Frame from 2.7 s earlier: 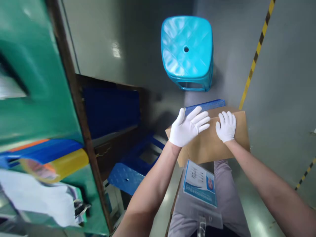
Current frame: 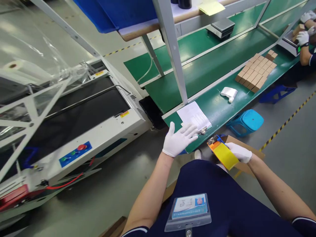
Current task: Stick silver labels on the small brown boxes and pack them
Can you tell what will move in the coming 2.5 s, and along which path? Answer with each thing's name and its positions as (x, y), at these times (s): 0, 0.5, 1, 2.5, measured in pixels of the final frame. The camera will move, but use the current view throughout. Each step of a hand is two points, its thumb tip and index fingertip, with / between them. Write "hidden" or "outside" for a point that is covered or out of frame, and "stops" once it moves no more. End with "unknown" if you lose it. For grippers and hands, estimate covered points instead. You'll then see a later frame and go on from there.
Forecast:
large cardboard carton: (244, 157) (244, 157) (272, 154) (269, 168)
blue tape dispenser with yellow tape: (223, 152) (232, 128) (237, 114) hidden
left hand: (173, 122)/(192, 124) (173, 131)/(192, 130) (245, 152)/(241, 154) (262, 172)/(261, 173)

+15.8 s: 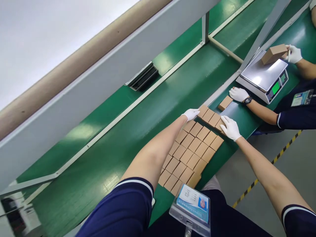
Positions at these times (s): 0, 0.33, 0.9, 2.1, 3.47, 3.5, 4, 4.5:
sheet of silver labels: (161, 173) (161, 173) (161, 173) (161, 173) (136, 204) stops
row of small brown boxes: (211, 118) (205, 122) (201, 140) (197, 140) (197, 140) (197, 140) (197, 140) (201, 142)
block of small brown boxes: (190, 155) (190, 155) (190, 155) (186, 162) (180, 173) stops
left hand: (203, 110)/(201, 109) (195, 115)/(195, 113) (192, 131)/(193, 128) (158, 211)/(159, 207) (138, 207)/(137, 200) (136, 205)/(134, 199) (143, 185)/(140, 182) (143, 189)/(140, 187)
right hand: (221, 125)/(221, 117) (213, 133)/(216, 121) (207, 153)/(212, 140) (155, 170)/(151, 164) (153, 170)/(150, 163) (156, 165)/(153, 158) (171, 151)/(170, 144) (201, 131)/(202, 127)

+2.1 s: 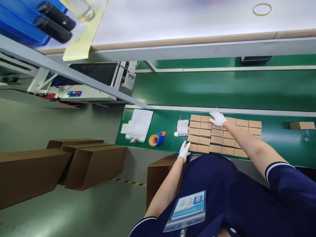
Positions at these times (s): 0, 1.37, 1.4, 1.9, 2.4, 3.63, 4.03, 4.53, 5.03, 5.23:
sheet of silver labels: (182, 128) (182, 126) (182, 125) (182, 126) (182, 126) (183, 128) (181, 131) (171, 130) stops
left hand: (190, 142)/(188, 141) (187, 128)/(186, 124) (187, 126)/(186, 122) (197, 121)/(192, 117) (195, 122)/(191, 120) (178, 121)/(177, 119) (177, 127)/(178, 122) (167, 138)/(168, 130) (167, 133)/(171, 134) (168, 132)/(171, 133)
right hand: (210, 120)/(210, 115) (211, 118)/(211, 113) (215, 118)/(215, 113) (230, 120)/(231, 116) (260, 129)/(261, 127) unknown

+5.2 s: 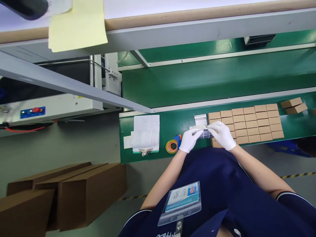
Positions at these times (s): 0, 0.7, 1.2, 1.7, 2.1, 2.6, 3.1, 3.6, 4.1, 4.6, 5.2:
left hand: (202, 131)/(203, 132) (206, 133)/(206, 130) (198, 130)/(197, 127) (192, 126)/(192, 125) (193, 125)/(192, 124) (193, 126)/(192, 124) (193, 126)/(191, 124) (194, 126)/(192, 124) (202, 129)/(200, 123) (204, 133)/(204, 131) (203, 130)/(202, 130)
right hand: (209, 129)/(206, 129) (206, 127)/(200, 122) (219, 113)/(217, 110) (217, 114)/(216, 111) (217, 114)/(215, 111) (221, 115)/(220, 113) (215, 122)/(216, 120) (215, 121)/(217, 120) (209, 129)/(208, 124) (207, 132)/(207, 131) (212, 129)/(210, 128)

